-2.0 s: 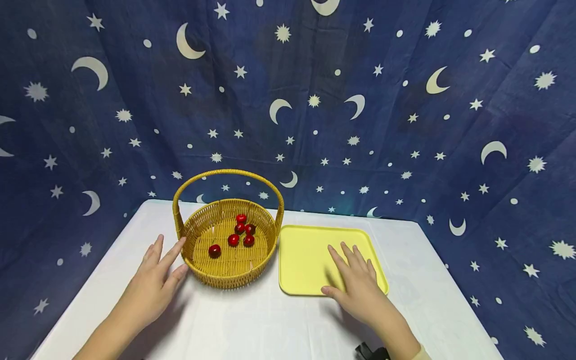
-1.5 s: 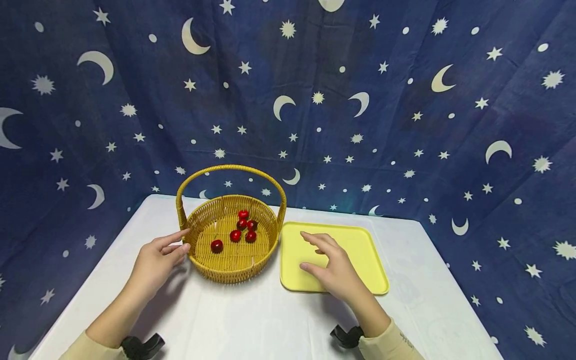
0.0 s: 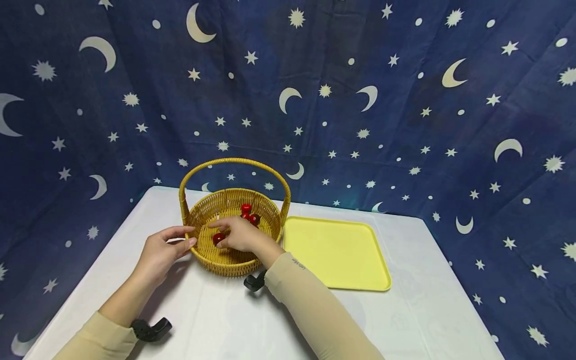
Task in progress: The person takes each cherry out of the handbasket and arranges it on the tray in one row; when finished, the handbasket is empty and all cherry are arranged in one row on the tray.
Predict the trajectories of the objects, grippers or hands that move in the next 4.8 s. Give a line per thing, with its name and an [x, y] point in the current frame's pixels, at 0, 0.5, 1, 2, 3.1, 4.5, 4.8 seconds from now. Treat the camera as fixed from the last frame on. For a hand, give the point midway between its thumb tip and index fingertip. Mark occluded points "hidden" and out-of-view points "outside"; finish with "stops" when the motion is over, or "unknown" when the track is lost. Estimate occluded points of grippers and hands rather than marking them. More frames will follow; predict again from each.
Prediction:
red cherry: [219, 239] [217, 245] [225, 235] [296, 243] [293, 239] stops
right hand: [212, 238] [214, 249] [223, 241] [297, 249] [299, 237] [239, 224] [235, 229]

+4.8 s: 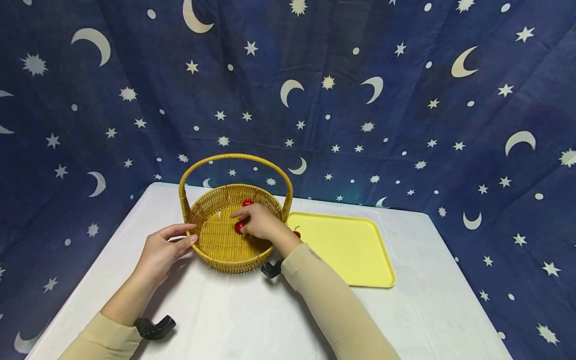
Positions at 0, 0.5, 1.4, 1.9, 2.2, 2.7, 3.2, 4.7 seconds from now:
red cherry: [239, 227] [238, 229] [279, 239] [317, 236] [314, 239] [311, 239] [309, 236] hidden
right hand: [236, 226] [234, 230] [278, 239] [315, 236] [313, 240] [310, 239] [307, 237] [266, 228]

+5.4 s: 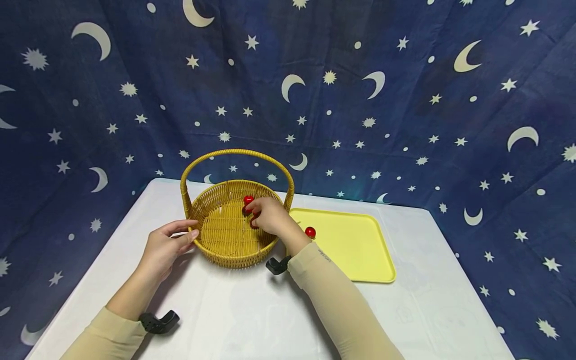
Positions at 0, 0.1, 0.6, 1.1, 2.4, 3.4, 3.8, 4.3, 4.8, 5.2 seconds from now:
red cherry: [254, 224] [254, 224] [245, 222] [246, 221] [326, 233] stops
right hand: [249, 217] [249, 219] [243, 224] [243, 222] [325, 234] [324, 235] [328, 227] stops

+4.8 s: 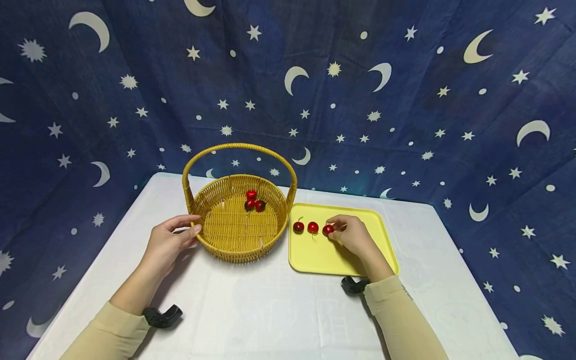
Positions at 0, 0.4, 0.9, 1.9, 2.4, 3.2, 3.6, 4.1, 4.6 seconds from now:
red cherry: [249, 205] [249, 205] [249, 205] [249, 205] [249, 205] [246, 206] [266, 211] [321, 222] [343, 231]
right hand: [330, 230] [333, 227] [331, 230] [252, 207] [244, 203] [243, 207] [265, 215] [320, 226] [344, 233]

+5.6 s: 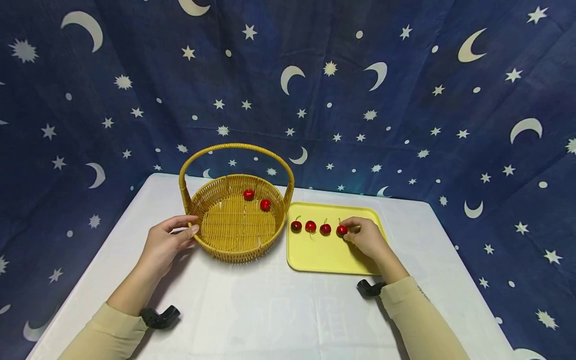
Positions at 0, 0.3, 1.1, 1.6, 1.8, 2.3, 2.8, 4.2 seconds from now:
red cherry: [265, 205] [265, 205] [265, 205] [261, 216] [260, 219] [257, 227] [255, 232] [334, 223]
right hand: [345, 231] [345, 228] [273, 214] [248, 197] [247, 198] [249, 217] [255, 235] [335, 226]

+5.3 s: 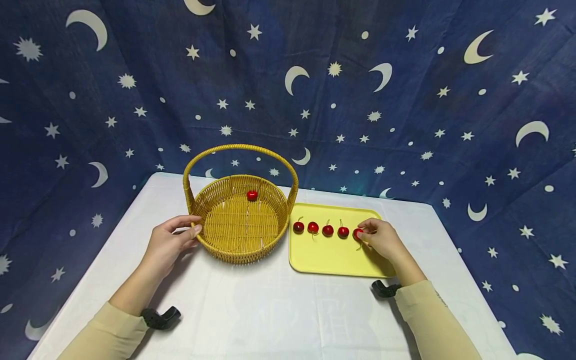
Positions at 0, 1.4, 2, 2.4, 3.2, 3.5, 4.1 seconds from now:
red cherry: [252, 196] [252, 196] [252, 196] [252, 196] [235, 213] [233, 215] [225, 206]
right hand: [361, 232] [258, 205] [243, 184] [247, 189] [236, 212] [232, 217] [224, 208]

